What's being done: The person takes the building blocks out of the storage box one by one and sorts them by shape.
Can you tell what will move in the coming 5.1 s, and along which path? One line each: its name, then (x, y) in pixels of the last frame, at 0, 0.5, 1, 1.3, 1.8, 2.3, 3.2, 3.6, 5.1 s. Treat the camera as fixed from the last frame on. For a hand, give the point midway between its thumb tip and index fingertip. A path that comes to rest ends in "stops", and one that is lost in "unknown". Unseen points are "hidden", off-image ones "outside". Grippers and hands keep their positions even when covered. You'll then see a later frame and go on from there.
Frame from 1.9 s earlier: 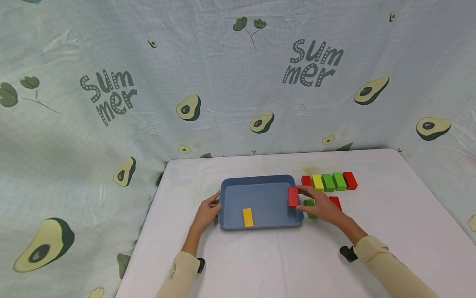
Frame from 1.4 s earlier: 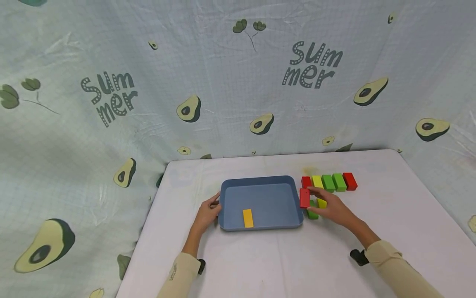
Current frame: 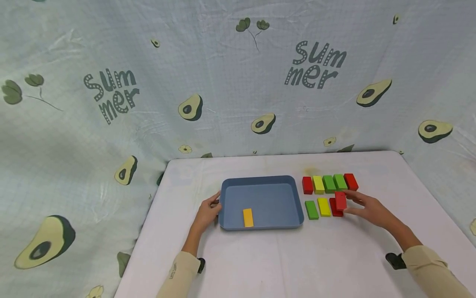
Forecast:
right hand: (340, 201) (346, 203) (347, 208) (347, 208) (345, 199) (327, 197) (295, 196) (285, 200) (255, 214)

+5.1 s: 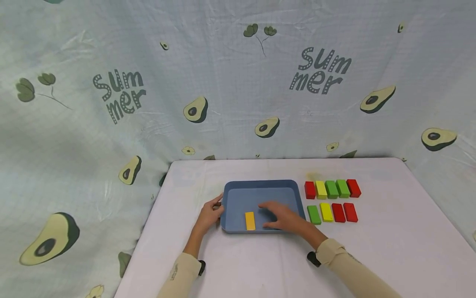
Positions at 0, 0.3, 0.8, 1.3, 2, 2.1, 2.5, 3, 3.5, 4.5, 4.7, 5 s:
orange rectangular block: (250, 221) (250, 221) (250, 221) (250, 221) (250, 221) (250, 221) (250, 221) (249, 221) (248, 219) (253, 215) (255, 215) (261, 210)
right hand: (257, 217) (255, 219) (254, 218) (253, 219) (251, 220) (251, 220) (250, 221) (249, 221) (248, 220) (252, 215) (255, 214) (260, 210)

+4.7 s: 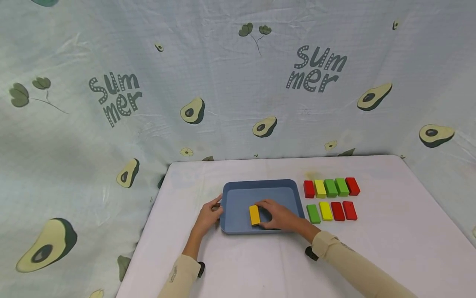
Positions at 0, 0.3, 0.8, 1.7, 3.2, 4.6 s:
orange rectangular block: (254, 215) (260, 211) (271, 208) (293, 195) (336, 199) (362, 207)
right hand: (254, 215) (259, 211) (270, 208) (292, 195) (336, 199) (362, 209)

